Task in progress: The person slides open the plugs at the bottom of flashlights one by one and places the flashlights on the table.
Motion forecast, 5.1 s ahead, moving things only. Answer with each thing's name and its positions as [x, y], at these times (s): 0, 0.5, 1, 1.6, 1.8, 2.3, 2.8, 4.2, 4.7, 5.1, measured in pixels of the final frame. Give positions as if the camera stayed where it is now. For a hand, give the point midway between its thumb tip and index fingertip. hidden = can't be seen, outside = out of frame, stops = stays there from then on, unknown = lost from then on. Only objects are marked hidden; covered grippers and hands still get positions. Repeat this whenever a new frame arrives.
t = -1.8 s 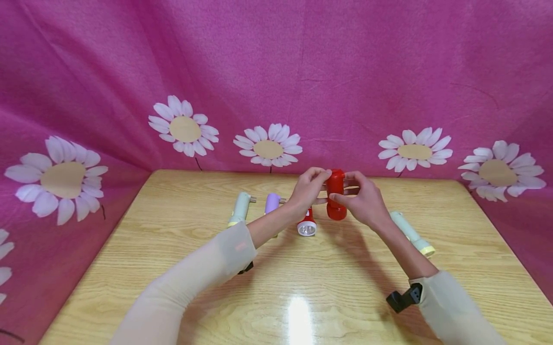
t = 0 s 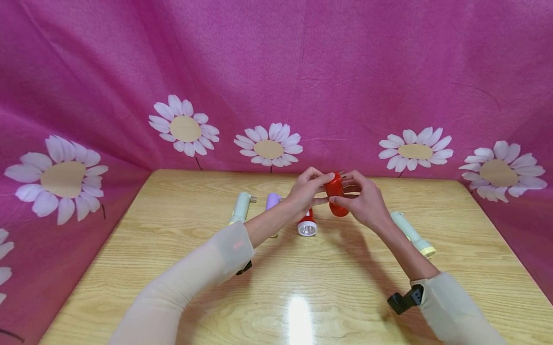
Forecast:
plain red flashlight: [337, 194] [336, 194] [337, 196] [340, 198] [341, 198] [342, 201] [344, 204] [344, 207] [346, 210] [346, 212]
left hand: [331, 176] [330, 177] [335, 180] [339, 182] [340, 183] [341, 186] [344, 190] [341, 196] stops
right hand: [335, 189] [334, 189] [336, 189] [339, 188] [340, 190] [343, 191] [345, 193] [346, 198] [347, 200] [349, 201]

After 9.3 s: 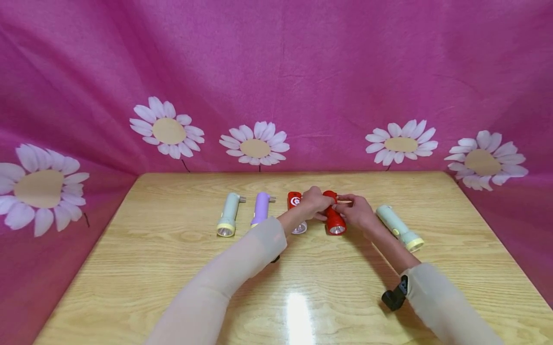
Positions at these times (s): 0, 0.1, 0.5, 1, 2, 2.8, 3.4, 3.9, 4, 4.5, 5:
right hand: [336, 201] [337, 200] [342, 199] [352, 204] [375, 203] [392, 207] [391, 215] stops

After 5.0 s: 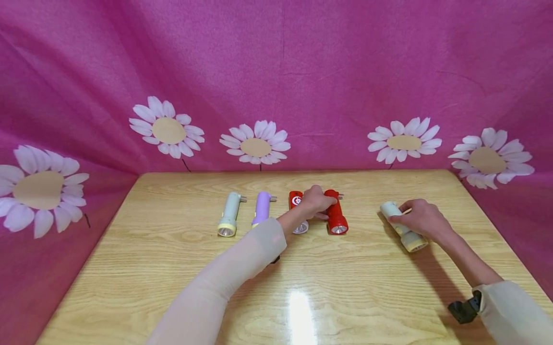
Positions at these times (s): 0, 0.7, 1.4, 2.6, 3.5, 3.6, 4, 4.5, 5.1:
pale green flashlight with yellow rim: [404, 226] [401, 221] [398, 216] [384, 202] [374, 200] [373, 200] [372, 201] stops
left hand: [332, 200] [332, 200] [330, 186] [350, 178] [361, 180] stops
right hand: [392, 215] [390, 210] [388, 205] [376, 191] [367, 188] stops

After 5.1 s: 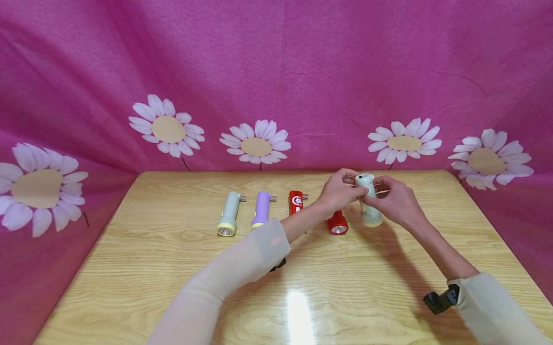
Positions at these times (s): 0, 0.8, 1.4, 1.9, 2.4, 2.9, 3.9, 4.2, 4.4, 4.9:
left hand: [364, 183] [365, 175] [364, 176] [364, 177] [363, 179] [367, 180] [369, 185] [369, 185] [369, 187] [373, 195]
right hand: [365, 190] [366, 189] [366, 189] [365, 191] [364, 193] [365, 193] [369, 194] [370, 196] [371, 196] [375, 196]

